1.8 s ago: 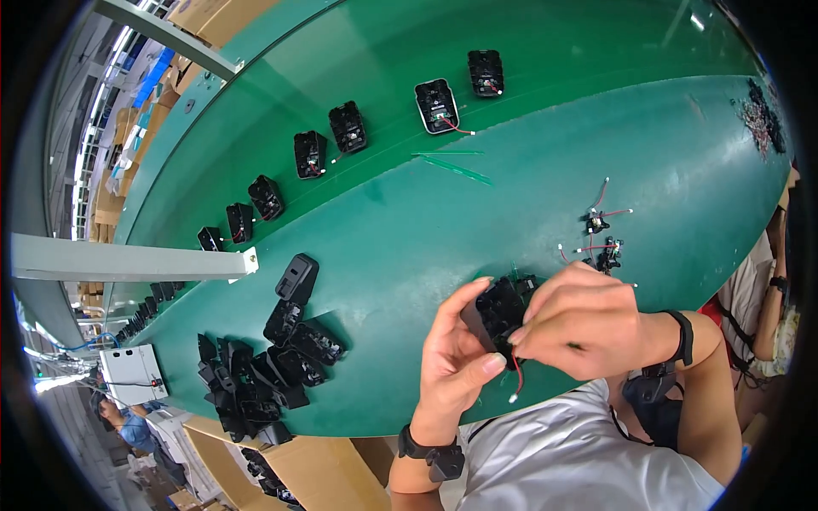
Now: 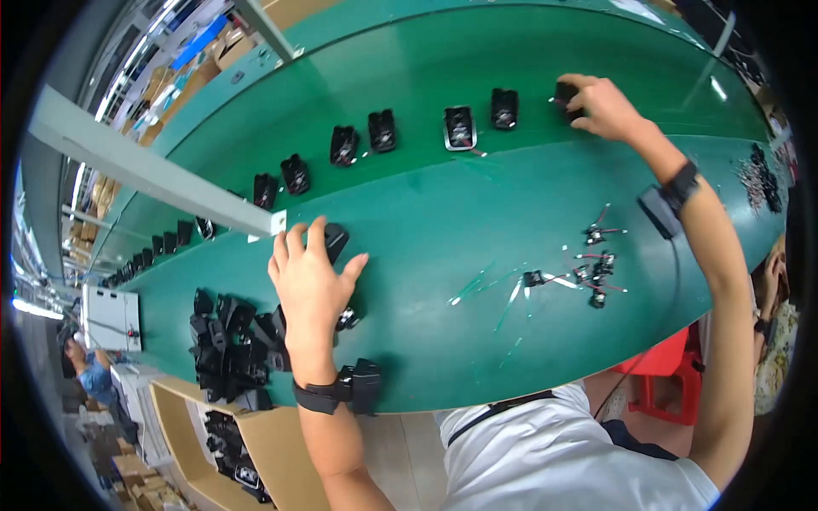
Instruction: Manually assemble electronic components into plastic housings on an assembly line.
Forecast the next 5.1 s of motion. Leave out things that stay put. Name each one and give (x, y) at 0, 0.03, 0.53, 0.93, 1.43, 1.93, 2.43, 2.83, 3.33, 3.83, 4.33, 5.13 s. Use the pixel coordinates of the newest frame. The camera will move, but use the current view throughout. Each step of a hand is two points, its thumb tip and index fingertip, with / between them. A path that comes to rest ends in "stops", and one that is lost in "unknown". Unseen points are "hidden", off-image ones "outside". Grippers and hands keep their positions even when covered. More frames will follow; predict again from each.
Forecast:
black plastic housing: (332, 240) (333, 241) (402, 251) (498, 274) (514, 271) (524, 264) (532, 268) (531, 268) (529, 287) (527, 303) (534, 298) (508, 268)
small circuit board with red wire: hidden hidden hidden (586, 216) (560, 248) (557, 249) (566, 260) (557, 264) hidden hidden hidden hidden
left hand: (353, 259)/(318, 220) (349, 260)/(315, 221) (406, 255)/(396, 212) (522, 293)/(519, 242) (497, 264)/(509, 248) (509, 274)/(517, 247) (527, 292)/(525, 252) (522, 300)/(518, 248) (525, 317)/(520, 263) (516, 323)/(515, 278) (519, 320)/(517, 274) (474, 268)/(476, 245)
right hand: (576, 127)/(569, 112) (578, 122)/(572, 110) (591, 224)/(571, 209) (570, 233)/(578, 217) (547, 269)/(536, 242) (558, 272)/(543, 243) (569, 272)/(563, 263) (562, 278)/(554, 265) (569, 291)/(567, 284) (575, 295)/(583, 282) (567, 302)/(574, 290) (538, 302)/(531, 287)

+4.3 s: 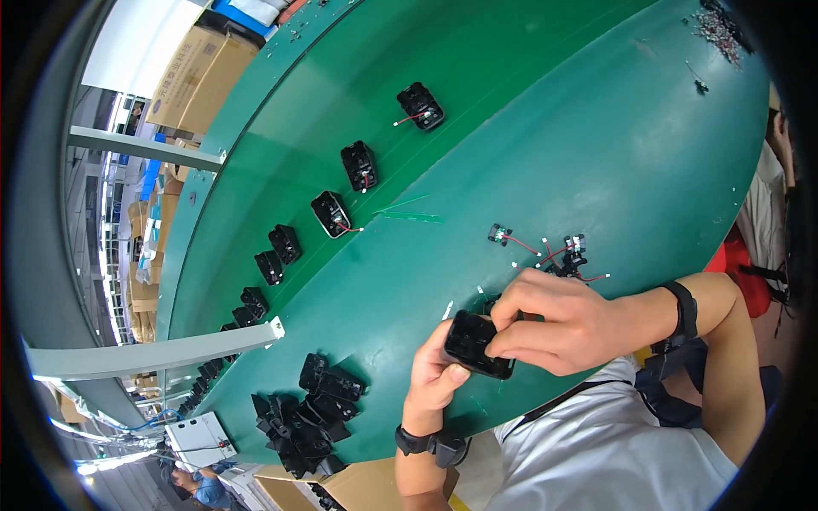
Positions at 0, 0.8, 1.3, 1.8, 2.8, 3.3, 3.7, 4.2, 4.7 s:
black plastic housing: (479, 345) (458, 323) (405, 375) (411, 220) (367, 152) stops
black plastic housing: (343, 385) (343, 385) (343, 385) (358, 378) (404, 359) (419, 334) (436, 335) (430, 344) (438, 348)
small circuit board with red wire: (498, 234) (498, 234) (498, 234) (498, 234) (474, 246) (466, 286) (449, 347) (448, 335) hidden
left hand: (463, 376)/(465, 316) (421, 325)/(427, 290) (433, 337)/(465, 315) (343, 362)/(324, 362) (437, 369)/(387, 321) (460, 347)/(401, 306) (483, 352)/(419, 307) (477, 347)/(417, 303) (494, 342)/(419, 297)
right hand: (505, 352)/(501, 346) (484, 348)/(469, 339) (485, 369)/(469, 353) (474, 225)/(455, 196) (481, 269)/(471, 235) (476, 286)/(466, 280) (465, 344)/(456, 344) (472, 359)/(452, 349) (478, 359)/(473, 346)

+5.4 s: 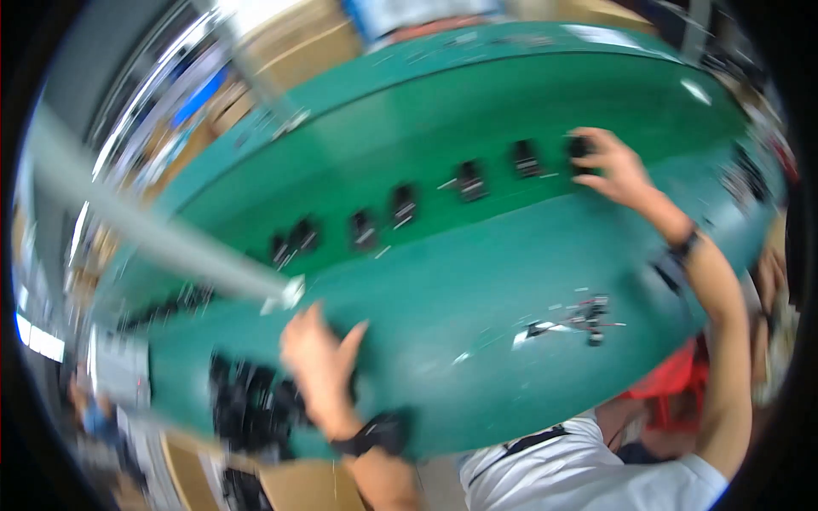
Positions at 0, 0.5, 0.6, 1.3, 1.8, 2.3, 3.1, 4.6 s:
black plastic housing: (582, 152) (560, 153) stops
black plastic housing: (347, 338) (369, 330) (380, 331) (426, 329) (471, 333) (487, 329) (512, 329) (516, 337)
small circuit board with red wire: hidden hidden hidden (585, 326) (586, 313) (593, 263) (527, 340) hidden
left hand: (357, 328)/(315, 302) (378, 346)/(370, 308) (389, 350)/(387, 314) (436, 342)/(415, 285) (475, 351)/(467, 299) (494, 353)/(471, 293) (524, 363)/(496, 296) (546, 364)/(507, 293)
right hand: (582, 178)/(579, 163) (559, 173)/(549, 157) (564, 178)/(558, 159) (580, 295)/(569, 284) (594, 315)/(587, 308) (591, 271)/(589, 265) (530, 351)/(526, 344) (532, 359)/(521, 349)

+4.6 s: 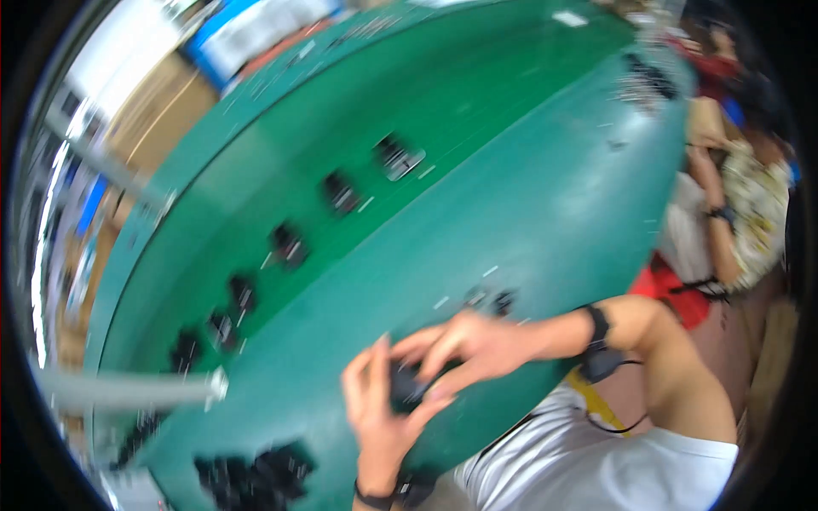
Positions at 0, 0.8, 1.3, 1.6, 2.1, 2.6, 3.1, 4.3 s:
black plastic housing: (406, 385) (429, 135) (409, 151) stops
black plastic housing: (291, 465) (282, 469) (288, 442) (330, 442) (364, 384) (425, 347) (431, 352) (401, 378)
small circuit board with red wire: (477, 298) (477, 298) (468, 299) (454, 293) (460, 230) (434, 306) (442, 343) (397, 383)
left hand: (456, 394)/(382, 339) (302, 473)/(266, 468) (315, 454)/(292, 446) (354, 446)/(335, 444) (378, 406)/(348, 395) (444, 377)/(410, 343) (449, 376)/(395, 333) (423, 394)/(374, 366)
right hand: (436, 397)/(424, 387) (438, 155)/(432, 146) (474, 307)/(456, 288) (447, 302)/(446, 301) (456, 236)/(454, 234) (447, 328)/(441, 326) (447, 355)/(443, 355) (411, 387)/(401, 381)

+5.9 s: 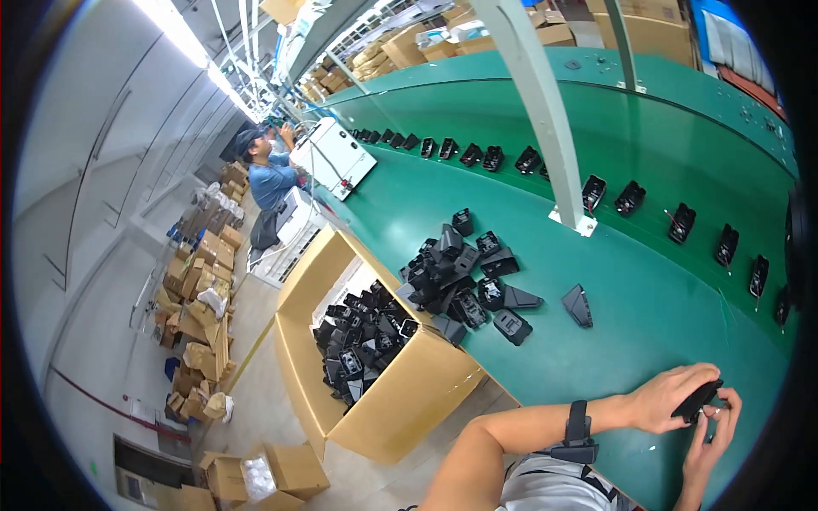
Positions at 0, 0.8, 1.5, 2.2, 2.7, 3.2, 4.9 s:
black plastic housing: (697, 400) (697, 405) (701, 409) (698, 396) (711, 388) (705, 410) hidden
left hand: (684, 418)/(710, 371) (683, 423)/(709, 376) (682, 428)/(715, 377) (681, 438)/(717, 367) (687, 418)/(710, 341) (618, 372)/(621, 354) (663, 496)/(694, 484)
right hand: (707, 416)/(708, 416) (706, 421)/(706, 419) (702, 418)/(706, 420) (714, 424)/(724, 412) (723, 417)/(728, 409) (698, 439)/(703, 428) unknown

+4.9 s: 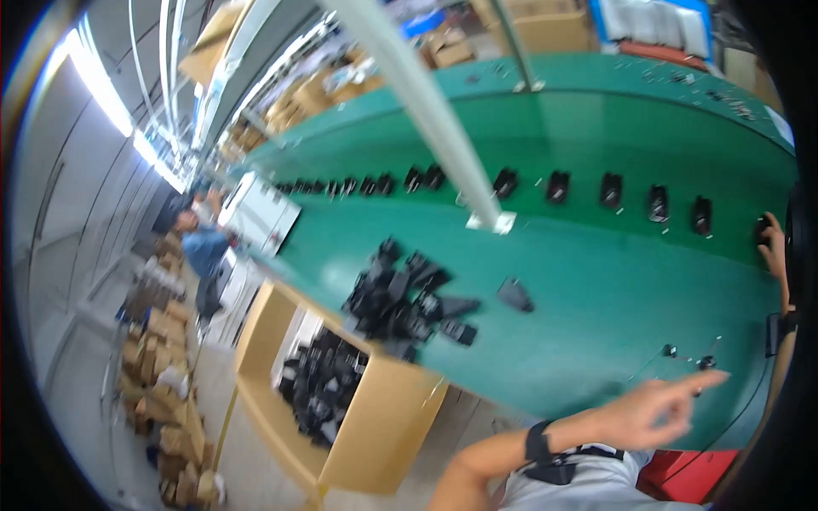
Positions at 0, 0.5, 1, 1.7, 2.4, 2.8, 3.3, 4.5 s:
black plastic housing: (763, 231) (752, 229) (734, 226) stops
black plastic housing: (515, 295) (515, 295) (516, 306) (567, 321) (624, 337) (616, 328) stops
small circuit board with red wire: hidden hidden hidden hidden (655, 296) (671, 297) (682, 303) hidden
left hand: (669, 428)/(696, 403) (529, 328)/(525, 301) (522, 318)/(506, 282) (642, 374)/(660, 341) (607, 357)/(623, 334) (601, 344)/(615, 321) (603, 346)/(617, 320) (611, 344)/(625, 312)

